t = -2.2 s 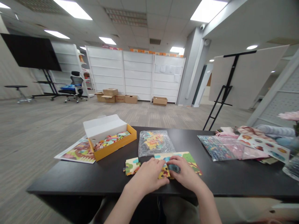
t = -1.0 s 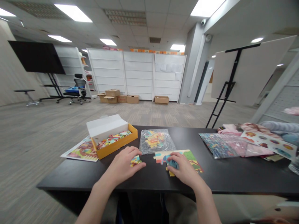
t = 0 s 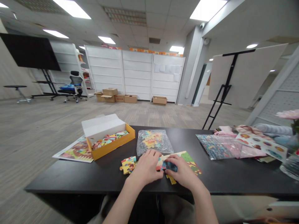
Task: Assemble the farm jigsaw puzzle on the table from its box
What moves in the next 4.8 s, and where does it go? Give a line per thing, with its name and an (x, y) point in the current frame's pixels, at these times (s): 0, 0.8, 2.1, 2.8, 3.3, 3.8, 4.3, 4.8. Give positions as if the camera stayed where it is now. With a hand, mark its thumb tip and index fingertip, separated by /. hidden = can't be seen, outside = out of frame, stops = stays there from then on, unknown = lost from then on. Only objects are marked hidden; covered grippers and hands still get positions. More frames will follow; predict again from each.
clear plastic bag of puzzle pieces: (153, 141) (153, 141) (153, 141) (153, 140) (153, 141) (150, 138) (148, 138) (153, 143)
stack of yellow and multicolored puzzle pieces: (129, 165) (130, 163) (141, 165) (169, 151) (164, 158) (157, 146) hidden hidden
left hand: (160, 171)/(162, 158) (129, 168)/(131, 160) (145, 165)/(145, 157) (151, 153)/(153, 150) (145, 152)/(152, 143) (147, 156)/(156, 144) (146, 156)/(153, 141) (164, 165)/(162, 167)
right hand: (167, 171)/(164, 163) (166, 169)/(164, 163) (163, 162)/(163, 162) (171, 154)/(171, 153) (166, 159)/(165, 158) (151, 147)/(152, 142) (149, 144)/(147, 142) (178, 161)/(179, 163)

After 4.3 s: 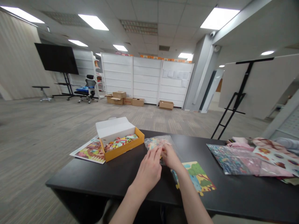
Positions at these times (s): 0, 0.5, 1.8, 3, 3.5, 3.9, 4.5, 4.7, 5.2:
clear plastic bag of puzzle pieces: (158, 144) (164, 150) stops
blue elephant puzzle pieces: (179, 178) (185, 180) (181, 179) (183, 180) (183, 176) (181, 178) (179, 183) stops
green and yellow puzzle pieces: (200, 176) (197, 178) (192, 174) (194, 175) (193, 173) (192, 175) (190, 177) stops
left hand: (157, 162)/(164, 147) (176, 174)/(173, 176) (178, 175)/(175, 165) (181, 171)/(185, 167) (179, 165)/(182, 161) (179, 171)/(179, 167) (185, 196)/(182, 177) (184, 196)/(182, 177) (180, 193)/(183, 177)
right hand: (159, 150)/(157, 148) (190, 172)/(190, 174) (185, 180)/(182, 170) (186, 180)/(184, 175) (185, 181)/(186, 175) (188, 183)/(183, 168) (189, 179)/(186, 172) (189, 180)/(186, 173) (188, 181)/(184, 173)

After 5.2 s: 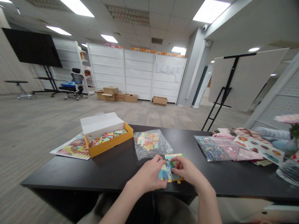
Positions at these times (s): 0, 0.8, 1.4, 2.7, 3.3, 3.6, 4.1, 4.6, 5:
blue elephant puzzle pieces: (163, 174) (158, 166) (154, 167) (147, 165) stops
green and yellow puzzle pieces: (175, 167) (172, 166) (176, 170) (179, 169) (179, 167) (180, 165) (181, 168) (178, 170) (180, 171)
left hand: (165, 181)/(169, 167) (157, 171)/(161, 157) (153, 170)/(157, 165) (173, 182)/(171, 172) (180, 186)/(178, 173) (181, 186)/(178, 174) (176, 180)/(171, 172) (175, 175)/(169, 171) (175, 177)/(169, 171)
right hand: (174, 170)/(171, 164) (170, 170)/(165, 164) (179, 160)/(179, 156) (179, 159)/(180, 157) (177, 159)/(179, 161) (179, 156)/(181, 161) (180, 162)/(183, 160) (179, 172)/(179, 165) (179, 174)/(179, 166)

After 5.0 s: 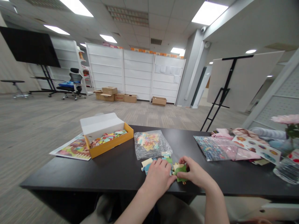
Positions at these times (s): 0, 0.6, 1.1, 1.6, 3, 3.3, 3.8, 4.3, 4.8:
green and yellow puzzle pieces: (180, 171) (187, 164) (175, 162) (188, 162) (184, 168) (176, 169) (174, 169) (171, 169) (171, 169)
left hand: (176, 177)/(170, 171) (173, 182)/(170, 178) (172, 184)/(169, 180) (172, 185)/(168, 180) (172, 184)/(170, 168) (170, 179)/(170, 161) (175, 177)/(175, 163) (153, 173)/(155, 160) (152, 172)/(150, 163)
right hand: (179, 173)/(180, 166) (187, 160)/(187, 157) (173, 165)/(176, 161) (189, 154)/(188, 154) (187, 165)/(188, 164) (179, 168)/(179, 166) (179, 161)/(178, 163) stops

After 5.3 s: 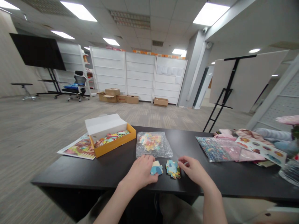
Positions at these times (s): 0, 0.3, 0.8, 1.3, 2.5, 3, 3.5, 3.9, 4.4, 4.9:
clear plastic bag of puzzle pieces: (153, 144) (153, 144) (153, 144) (153, 144) (154, 144) (152, 142) (151, 142) (156, 146) (158, 152) (159, 154)
blue elephant puzzle pieces: (156, 168) (159, 165) (174, 169) (172, 172) (162, 170) (159, 154) hidden hidden hidden hidden
green and yellow puzzle pieces: (173, 169) (173, 169) (179, 172) (176, 175) (163, 176) hidden hidden hidden hidden hidden
left hand: (155, 174)/(154, 164) (160, 172)/(160, 159) (177, 177)/(174, 168) (173, 182)/(171, 169) (144, 160)/(149, 152) (153, 161)/(159, 148) (153, 164)/(162, 150) (152, 164)/(158, 160) (172, 170)/(176, 166) (174, 177)/(179, 170)
right hand: (179, 163)/(178, 164) (181, 161)/(178, 163) (178, 161)/(176, 164) (171, 166)/(172, 166) (165, 165)/(164, 167) (159, 150)/(161, 143) unknown

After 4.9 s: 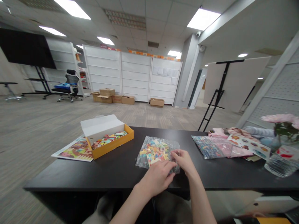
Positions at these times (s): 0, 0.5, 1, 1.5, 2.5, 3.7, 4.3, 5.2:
clear plastic bag of puzzle pieces: (157, 153) (196, 140) (206, 144) (208, 142) (206, 144) stops
yellow puzzle box with white lid: (110, 139) (110, 139) (110, 139) (110, 139) (108, 138) (142, 139) (138, 138) (138, 138)
handful of red and multicolored puzzle pieces: hidden hidden hidden hidden hidden (142, 140) (165, 135) (173, 154)
left hand: (172, 174)/(177, 167) (153, 162)/(158, 158) (155, 162)/(160, 156) (135, 158)/(139, 152) (100, 151)/(103, 148) (129, 149)/(133, 148) (125, 149)/(129, 147) (127, 152)/(131, 152)
right hand: (170, 151)/(171, 155) (206, 131)/(208, 127) (221, 132)/(223, 128) (198, 147)/(195, 144) (160, 137)/(159, 136) (141, 148)/(140, 140) (162, 139)/(166, 141) (161, 134)/(161, 135)

